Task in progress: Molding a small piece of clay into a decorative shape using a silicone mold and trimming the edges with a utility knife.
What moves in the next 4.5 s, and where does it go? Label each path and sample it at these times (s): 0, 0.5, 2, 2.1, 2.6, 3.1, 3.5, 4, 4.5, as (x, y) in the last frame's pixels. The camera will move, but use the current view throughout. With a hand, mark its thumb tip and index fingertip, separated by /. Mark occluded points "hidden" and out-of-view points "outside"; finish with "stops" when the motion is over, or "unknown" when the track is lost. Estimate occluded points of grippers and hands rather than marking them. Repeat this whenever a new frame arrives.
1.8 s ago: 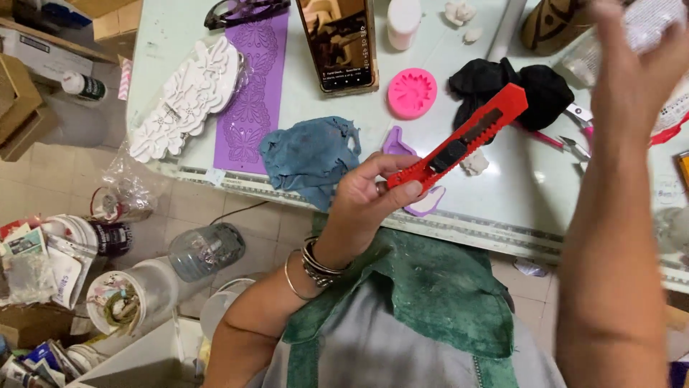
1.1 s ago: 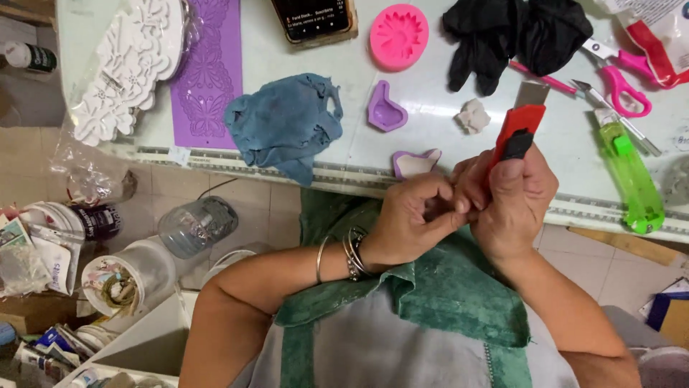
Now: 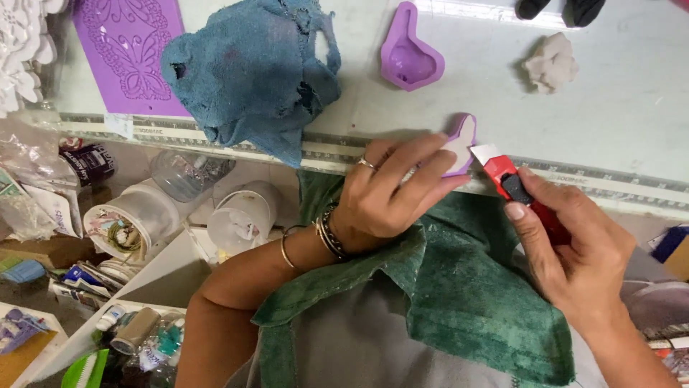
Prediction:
red utility knife: (518, 193) (510, 191) (513, 163) (517, 153) (548, 168) (539, 182) (530, 190) (609, 136) (612, 141)
left hand: (472, 176)/(447, 157) (460, 164)/(458, 165) (456, 170)/(456, 168) (455, 171)/(456, 169) (477, 190)/(470, 130) (472, 198)/(464, 128) (482, 173)/(490, 138) (468, 162)/(472, 122) (478, 173)/(470, 132)
right hand: (514, 211)/(528, 178) (508, 208)/(522, 177) (515, 182)/(528, 152) (524, 175)/(537, 145) (546, 183)/(563, 151) (539, 196)/(550, 164) (529, 205)/(537, 172) (595, 149)/(622, 117) (476, 138)/(490, 142)

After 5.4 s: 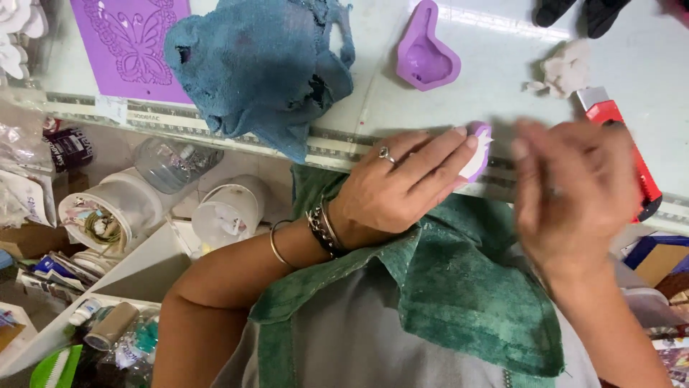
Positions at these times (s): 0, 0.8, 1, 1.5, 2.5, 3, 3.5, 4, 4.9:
purple silicone mold filled with white clay: (473, 154) (469, 157) (463, 159) (465, 167) (459, 169) (472, 164) (479, 160) (477, 168) (477, 166)
left hand: (465, 173)/(471, 142) (467, 177)/(464, 140) (467, 177)/(461, 141) (465, 186)/(456, 156) (471, 177)/(465, 154) (466, 171)/(471, 151) (470, 168)/(476, 156) stops
right hand: (529, 136)/(529, 121) (518, 149)/(522, 122) (491, 156)/(492, 124) (487, 165)/(487, 131) (486, 159)/(481, 145) (481, 167)/(484, 151) (487, 157)/(482, 152) (497, 169)/(484, 148) (501, 160)/(481, 150)

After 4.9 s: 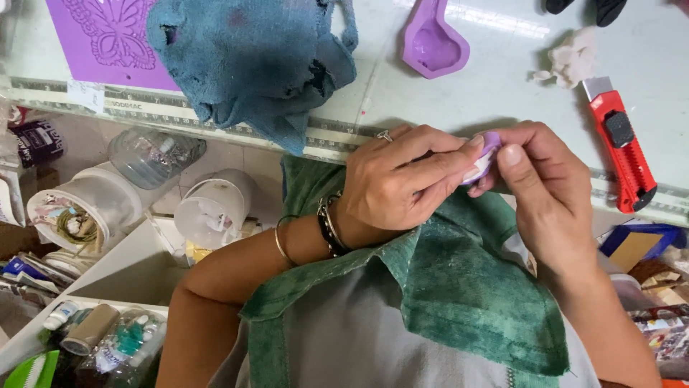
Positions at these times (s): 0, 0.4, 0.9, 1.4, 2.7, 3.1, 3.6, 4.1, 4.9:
purple silicone mold filled with white clay: (481, 158) (478, 160) (474, 153) (471, 158) (475, 164) (480, 155) (476, 158) (473, 157) (454, 150)
left hand: (472, 158)/(485, 145) (471, 160)/(481, 147) (471, 163)/(473, 144) (472, 167)/(474, 147) (468, 166)/(479, 149) (468, 168)/(477, 153) (470, 164)/(474, 141) (467, 160)/(474, 142) (453, 172)/(452, 124)
right hand: (506, 153)/(483, 142) (493, 150)/(488, 144) (484, 157)/(497, 139) (488, 149)/(501, 150) (486, 167)/(479, 137) (476, 158)/(480, 147) (503, 154)/(481, 130) (487, 143)/(482, 134) (473, 149)/(478, 145)

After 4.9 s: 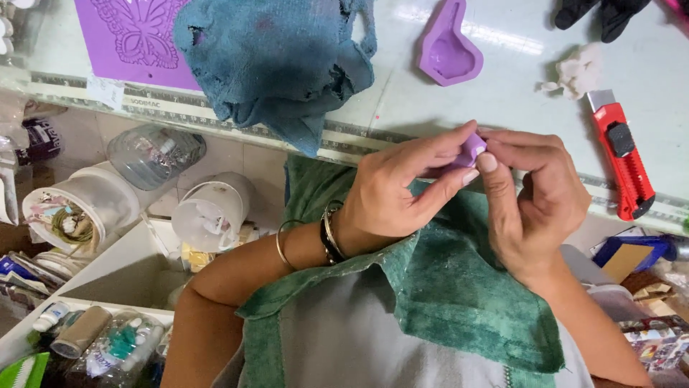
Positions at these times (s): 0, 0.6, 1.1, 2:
purple silicone mold filled with white clay: (468, 154) (472, 165) stops
left hand: (466, 175)/(468, 129) (460, 173)/(467, 128) (467, 178)/(476, 142) (469, 174)/(473, 135)
right hand: (487, 154)/(491, 150) (499, 157)/(487, 133) (492, 165)/(488, 148) (496, 157)/(505, 153)

